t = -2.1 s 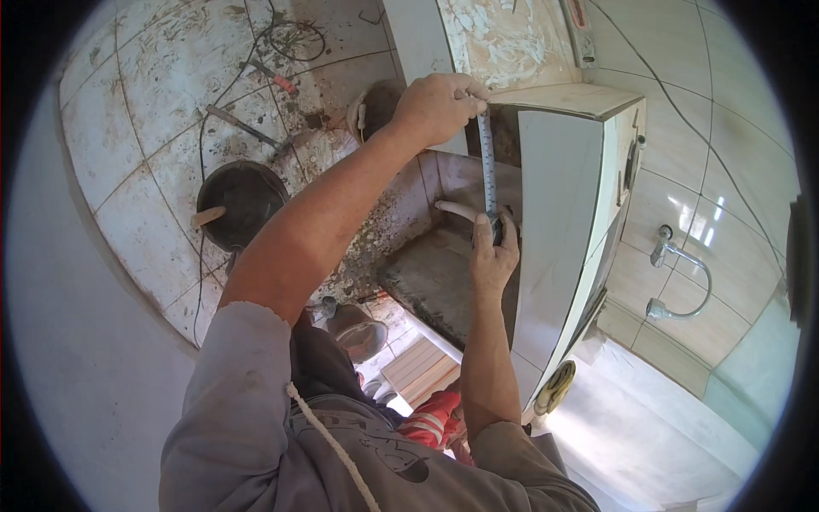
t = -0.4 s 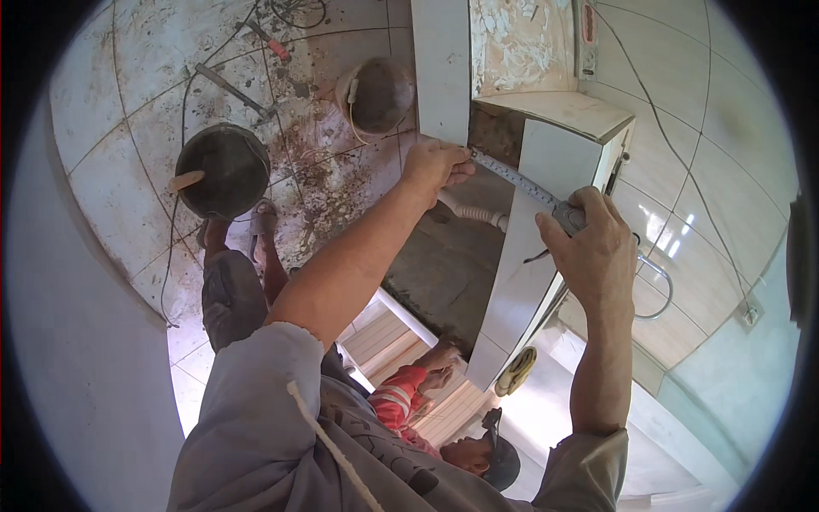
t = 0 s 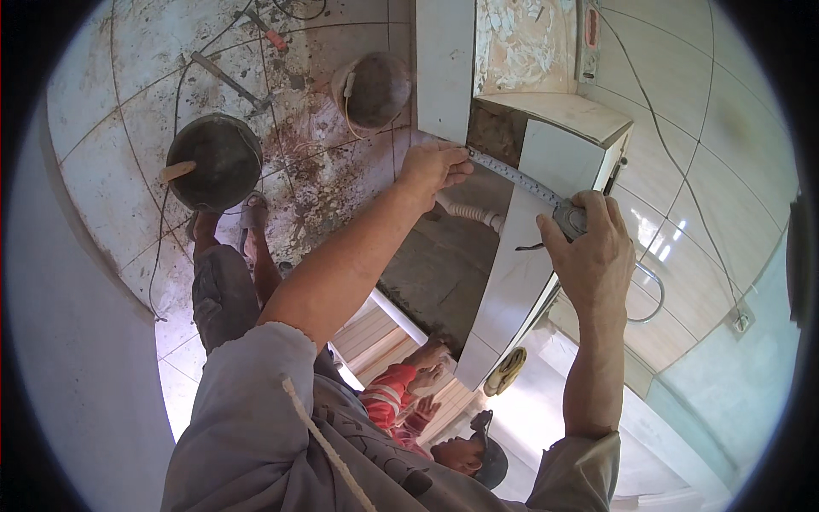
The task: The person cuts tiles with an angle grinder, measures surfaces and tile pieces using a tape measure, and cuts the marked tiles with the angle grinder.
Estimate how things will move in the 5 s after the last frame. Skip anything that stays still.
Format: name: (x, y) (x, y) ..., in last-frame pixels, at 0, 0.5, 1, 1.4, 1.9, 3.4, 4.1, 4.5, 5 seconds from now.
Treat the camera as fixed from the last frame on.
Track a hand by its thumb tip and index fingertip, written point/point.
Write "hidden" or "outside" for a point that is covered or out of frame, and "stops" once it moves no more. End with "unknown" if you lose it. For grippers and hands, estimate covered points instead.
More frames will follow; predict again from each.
tape measure: (571, 219) (570, 222) (570, 224) (577, 223) (577, 220) (304, 405) (291, 399) (292, 405) (284, 409)
right hand: (551, 223)/(578, 206) (550, 227)/(577, 207) (550, 229)/(577, 207) (553, 226)/(583, 205) (554, 223)/(583, 203) (295, 391)/(285, 381) (289, 394)/(280, 380) (291, 409)/(283, 392) (283, 417)/(277, 396)

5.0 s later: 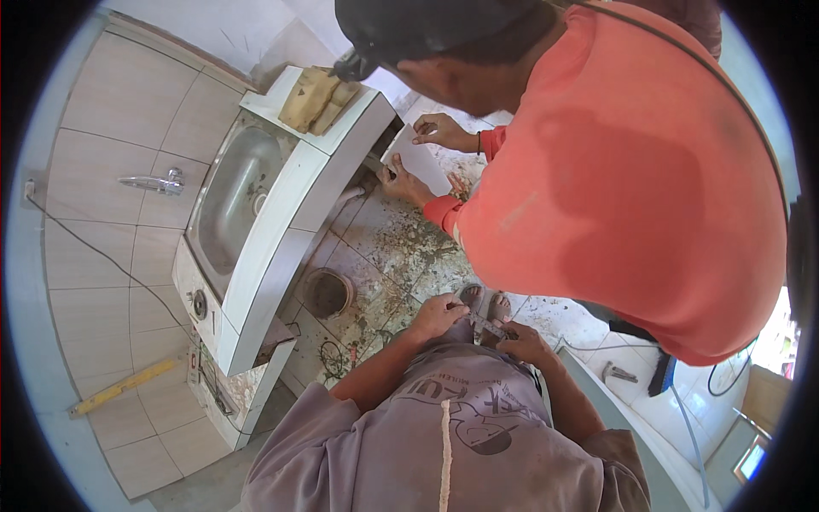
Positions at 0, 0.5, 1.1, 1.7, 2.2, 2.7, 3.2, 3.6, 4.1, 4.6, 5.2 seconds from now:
tape measure: (504, 334) (530, 341) (555, 351) (594, 331) (626, 322) (645, 290) (670, 294) (698, 340) (719, 326) (730, 326) (716, 323)
left hand: (465, 309)/(460, 309) (458, 278)/(453, 280) (479, 256)/(473, 263) (552, 234)/(545, 240) (609, 229)/(600, 232) (637, 186)/(628, 188) (628, 200)/(616, 205) (667, 257)/(652, 254) (659, 253)/(649, 254) (644, 268)/(642, 261) (636, 224)/(632, 223)
right hand: (499, 348)/(503, 329) (519, 348)/(527, 339) (547, 348)/(552, 343) (587, 329)/(589, 327) (619, 319)/(618, 320) (641, 287)/(639, 289) (668, 295)/(666, 293) (698, 339)/(695, 335) (718, 328)/(717, 324) (725, 319)/(724, 318) (716, 327)/(715, 322)

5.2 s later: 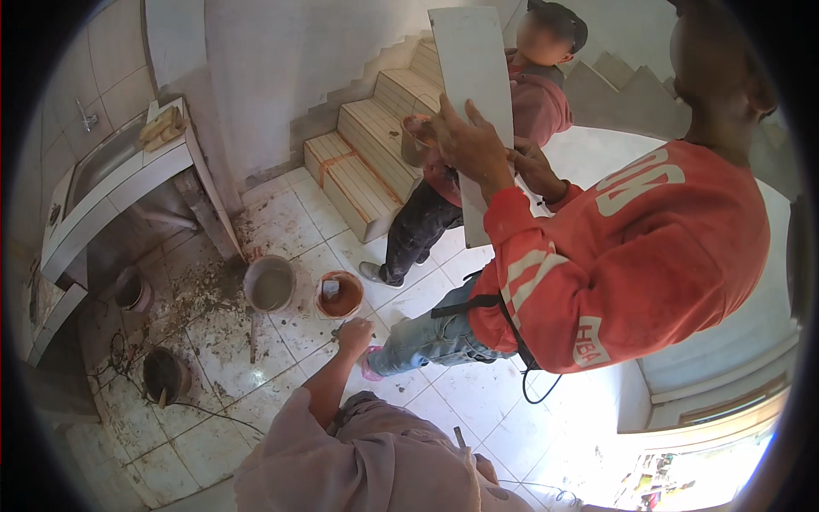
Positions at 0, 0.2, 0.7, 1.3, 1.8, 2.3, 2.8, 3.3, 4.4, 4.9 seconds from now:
tape measure: (470, 460) (476, 454) (461, 453) (463, 457) (473, 449) (474, 451) hidden hidden (476, 459) (446, 372)
long white tile strip with brown back: (477, 122) (477, 122) (477, 122) (408, 150) (379, 209) (407, 235) (408, 253) (392, 261) (408, 252) (398, 267)
left hand: (369, 332)/(366, 330) (385, 298)/(386, 300) (443, 219)/(438, 203) (448, 234)/(442, 215) (430, 243)/(433, 229) (460, 235)/(459, 228) (465, 252)/(462, 251) (464, 259)/(465, 258) (456, 278)/(460, 267) (450, 283)/(454, 278)
right hand: (466, 463)/(470, 459) (468, 461)/(472, 453) (457, 462)/(457, 456) (458, 466)/(459, 461) (465, 221)/(460, 218) (473, 345)/(469, 327) (505, 328)/(509, 308) (523, 302)/(534, 283) (467, 465)/(470, 465) (441, 377)/(435, 325)

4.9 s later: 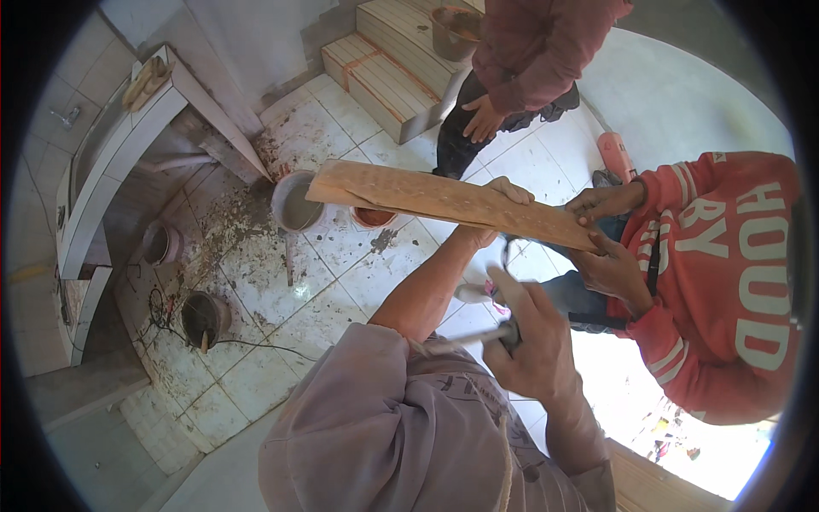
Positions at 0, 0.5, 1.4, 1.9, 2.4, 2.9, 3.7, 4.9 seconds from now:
tape measure: (508, 334) (448, 284) (449, 290) (464, 302) (447, 300) (538, 301) (549, 361) (614, 430)
long white tile strip with brown back: (454, 202) (447, 193) (458, 194) (477, 206) (474, 219) (477, 213) (496, 222) (620, 362)
left hand: (513, 206)/(517, 198) (516, 200)/(514, 185) (526, 200)/(526, 198) (524, 213)/(537, 208) (508, 222)/(527, 215) (523, 220)/(533, 210) (543, 235)/(538, 234) (621, 378)/(619, 375)
right hand: (501, 337)/(499, 272) (447, 287)/(432, 205) (451, 289)/(442, 211) (455, 308)/(458, 223) (442, 311)/(444, 226) (524, 307)/(551, 243) (541, 363)/(560, 338) (615, 428)/(613, 427)

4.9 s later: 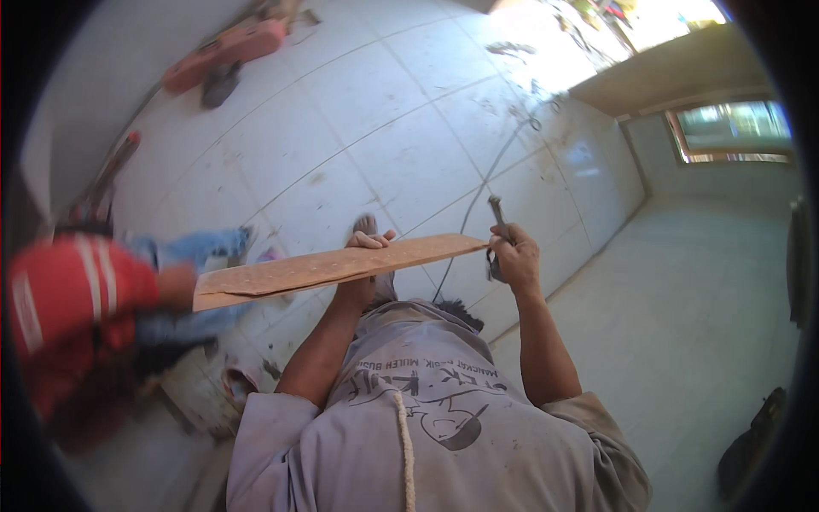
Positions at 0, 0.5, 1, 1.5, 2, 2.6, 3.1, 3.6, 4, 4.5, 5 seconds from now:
tape measure: (502, 238) (556, 143) (606, 30) (617, 1) (639, 11) (678, 54) (704, 101) (726, 150) (733, 176) (727, 199) (710, 200)
long white tile strip with brown back: (343, 265) (456, 13) outside outside (638, 6) (683, 60) (704, 102) (726, 156) (731, 176) (723, 192) (706, 194)
left hand: (381, 252)/(377, 248) (482, 29)/(477, 28) outside outside (627, 14)/(629, 17) (671, 53)/(670, 58) (696, 98)/(694, 101) (721, 144)/(719, 150) (728, 170)/(725, 173) (714, 163)/(712, 163) (702, 148)/(699, 147)
right hand: (498, 239)/(497, 231) (546, 137)/(554, 129) (598, 24)/(603, 22) outside/(619, 1) (637, 9)/(639, 11) (676, 50)/(677, 54) (703, 97)/(702, 101) (725, 145)/(723, 148) (733, 173)/(731, 176) (726, 195)/(725, 198) (709, 196)/(708, 199)

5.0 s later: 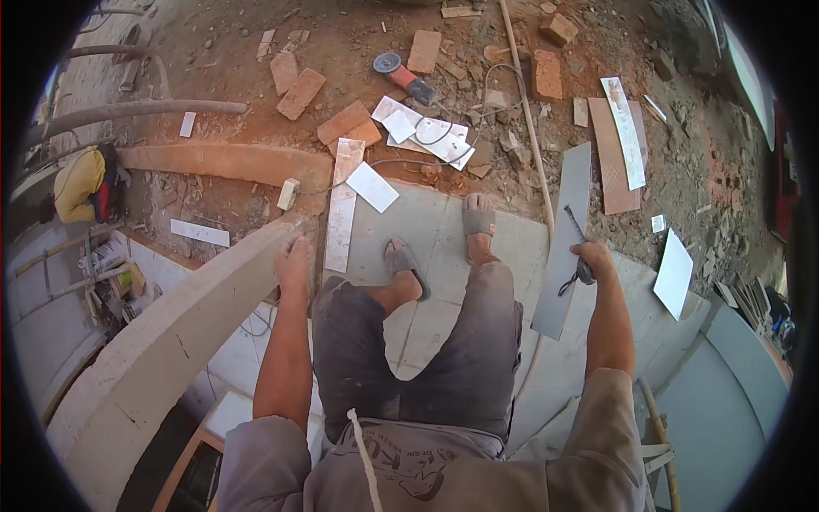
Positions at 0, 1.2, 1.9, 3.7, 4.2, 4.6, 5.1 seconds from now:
tape measure: (585, 266) (561, 187) (454, 165) (378, 174) stops
long white tile strip with brown back: (564, 241) (553, 167) (531, 160) stops
left hand: (308, 245)/(307, 243) (369, 188)/(340, 194) (352, 179)/(349, 174) (354, 194)/(352, 196) stops
right hand: (574, 255)/(580, 255) (558, 170)/(558, 179) (426, 168)/(441, 168) (376, 177)/(381, 173) (378, 173)/(382, 168) stops

